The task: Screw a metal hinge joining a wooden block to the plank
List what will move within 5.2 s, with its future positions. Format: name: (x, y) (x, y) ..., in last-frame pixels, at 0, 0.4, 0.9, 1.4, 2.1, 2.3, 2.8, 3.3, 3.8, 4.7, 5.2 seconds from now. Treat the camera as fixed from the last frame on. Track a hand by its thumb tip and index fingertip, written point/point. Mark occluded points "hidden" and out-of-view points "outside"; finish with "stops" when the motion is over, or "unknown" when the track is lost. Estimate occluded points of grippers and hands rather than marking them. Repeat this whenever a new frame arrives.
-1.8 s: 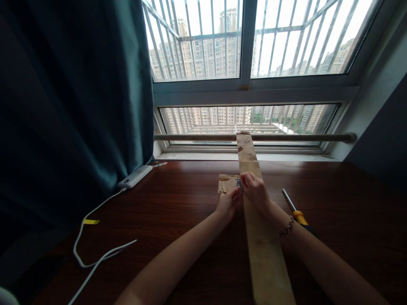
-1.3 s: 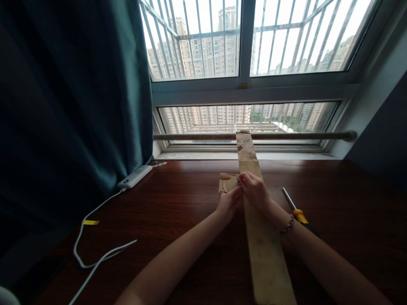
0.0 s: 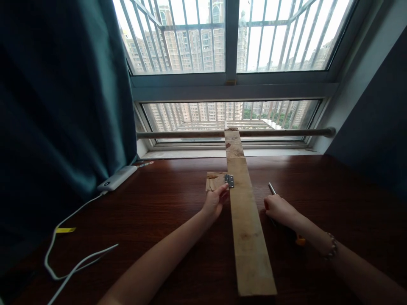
yellow and black screwdriver: (284, 212) (284, 212) (284, 212) (284, 212) (284, 212) (284, 212) (284, 212) (284, 216) (293, 200) (180, 179) (200, 194)
metal screw: (265, 211) (235, 177) (232, 176) (228, 175) (228, 173) (229, 175) (229, 175) (229, 175) hidden hidden hidden
left hand: (228, 185)/(226, 182) (228, 185)/(225, 182) (228, 185)/(226, 182) (226, 184)/(225, 181) (226, 183)/(225, 181) (226, 183)/(226, 181) (225, 184)/(226, 183) (220, 185)/(226, 186) (208, 182)/(206, 185) (194, 162)/(190, 162) (209, 183)/(207, 181)
right hand: (271, 207)/(267, 209) (239, 173)/(237, 172) (234, 174)/(231, 174) (232, 179)/(227, 179) (231, 177)/(226, 173) (234, 174)/(230, 164) (277, 206)/(274, 196) (291, 224)/(287, 217) (309, 213)/(298, 206) (245, 172)/(234, 180) (239, 180)/(243, 162)

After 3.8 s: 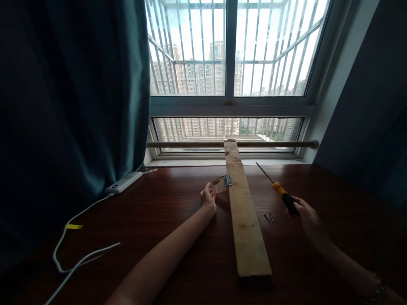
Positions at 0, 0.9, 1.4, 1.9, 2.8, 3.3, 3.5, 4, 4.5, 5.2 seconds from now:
yellow and black screwdriver: (280, 190) (194, 166) (204, 190) (200, 190) (191, 159) (210, 152) (207, 153) (211, 152) (217, 152) (224, 151)
left hand: (210, 184)/(208, 186) (203, 158)/(198, 159) (211, 184)/(209, 182) (210, 184)/(207, 183) (196, 150)/(191, 156) (212, 139)/(207, 150) (211, 141)/(205, 151) (218, 144)/(212, 151) (225, 146)/(220, 152) (229, 150)/(222, 147)
right hand: (295, 202)/(287, 200) (243, 173)/(233, 180) (237, 180)/(240, 164) (227, 192)/(226, 165) (226, 189)/(228, 173) stops

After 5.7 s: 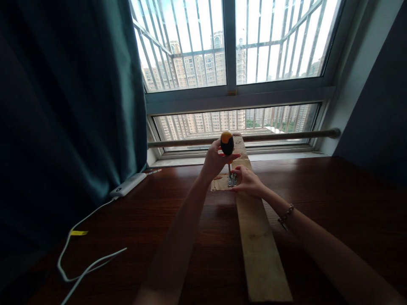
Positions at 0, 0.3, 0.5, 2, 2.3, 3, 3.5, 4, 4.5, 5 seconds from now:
yellow and black screwdriver: (228, 151) (231, 150) (231, 150) (205, 145) (205, 146) (215, 149) (219, 149) (222, 150) (228, 148) (224, 150)
left hand: (239, 155)/(229, 148) (237, 155)/(232, 141) (236, 154)/(234, 147) (211, 133)/(206, 139) (207, 132)/(205, 139) (221, 139)/(217, 143) (226, 142)/(221, 144) (233, 146)/(226, 145) (238, 150)/(230, 142) (238, 152)/(228, 147)
right hand: (232, 190)/(233, 172) (232, 190)/(233, 172) (231, 190)/(233, 172) (232, 191)/(230, 172) (240, 172)/(244, 156) (247, 168)/(241, 172) stops

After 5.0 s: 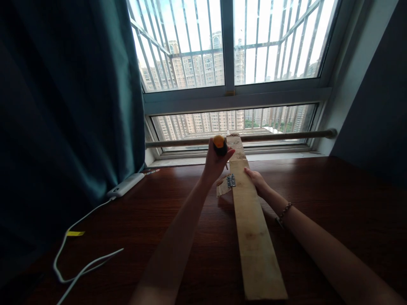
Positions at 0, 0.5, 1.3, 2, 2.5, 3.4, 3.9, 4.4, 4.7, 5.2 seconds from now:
yellow and black screwdriver: (221, 150) (216, 148) (220, 151) (219, 150) (221, 150) (226, 150) (230, 148) (229, 148) (230, 148) (234, 148)
left hand: (235, 152)/(225, 147) (226, 143)/(219, 142) (232, 146)/(224, 143) (230, 146)/(223, 143) (234, 149)/(225, 144) (237, 151)/(226, 145) (235, 153)/(231, 144) (235, 153)/(234, 148) (235, 151)/(232, 146) (231, 150)/(239, 149)

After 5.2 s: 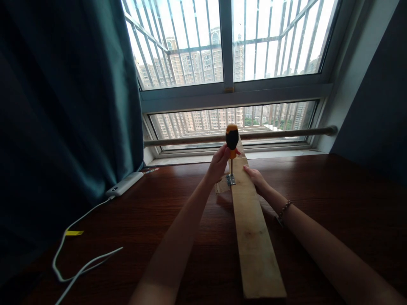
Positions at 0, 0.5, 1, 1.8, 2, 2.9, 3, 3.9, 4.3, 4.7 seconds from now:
yellow and black screwdriver: (232, 147) (233, 148) (234, 147) (205, 153) (198, 179) (194, 200) (194, 201) (192, 199) stops
left hand: (230, 148)/(238, 147) (237, 153)/(237, 149) (232, 150)/(238, 147) (205, 146)/(208, 148) (200, 171)/(202, 176) (195, 192)/(193, 197) (196, 193)/(194, 197) (196, 194)/(191, 199) (197, 186)/(192, 192) (229, 191)/(232, 197)
right hand: (244, 167)/(240, 172) (244, 167)/(240, 172) (244, 167)/(239, 172) (244, 167)/(239, 171) (244, 167)/(239, 171) (244, 168)/(241, 173) (244, 168)/(241, 173) (253, 163)/(251, 168) (268, 199)/(271, 201) (270, 213)/(274, 212)

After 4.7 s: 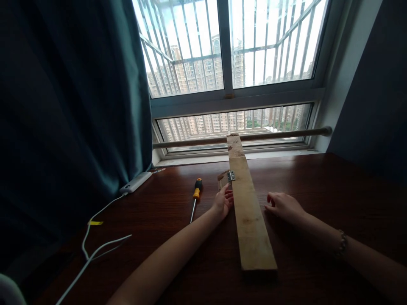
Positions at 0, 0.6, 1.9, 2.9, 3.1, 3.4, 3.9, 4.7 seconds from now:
metal screw: (270, 210) (264, 207) (231, 173) (232, 173) (232, 173) (232, 173) hidden hidden
metal screw: (278, 211) (278, 211) (278, 211) (278, 211) (274, 208) (268, 198) (235, 175) (233, 177)
right hand: (266, 205)/(269, 204) (266, 204)/(267, 206) (230, 174)/(233, 173) (265, 193)/(271, 194) (274, 209)/(277, 206) (267, 197)/(267, 198) (236, 174)/(236, 175) (235, 177)/(234, 180)

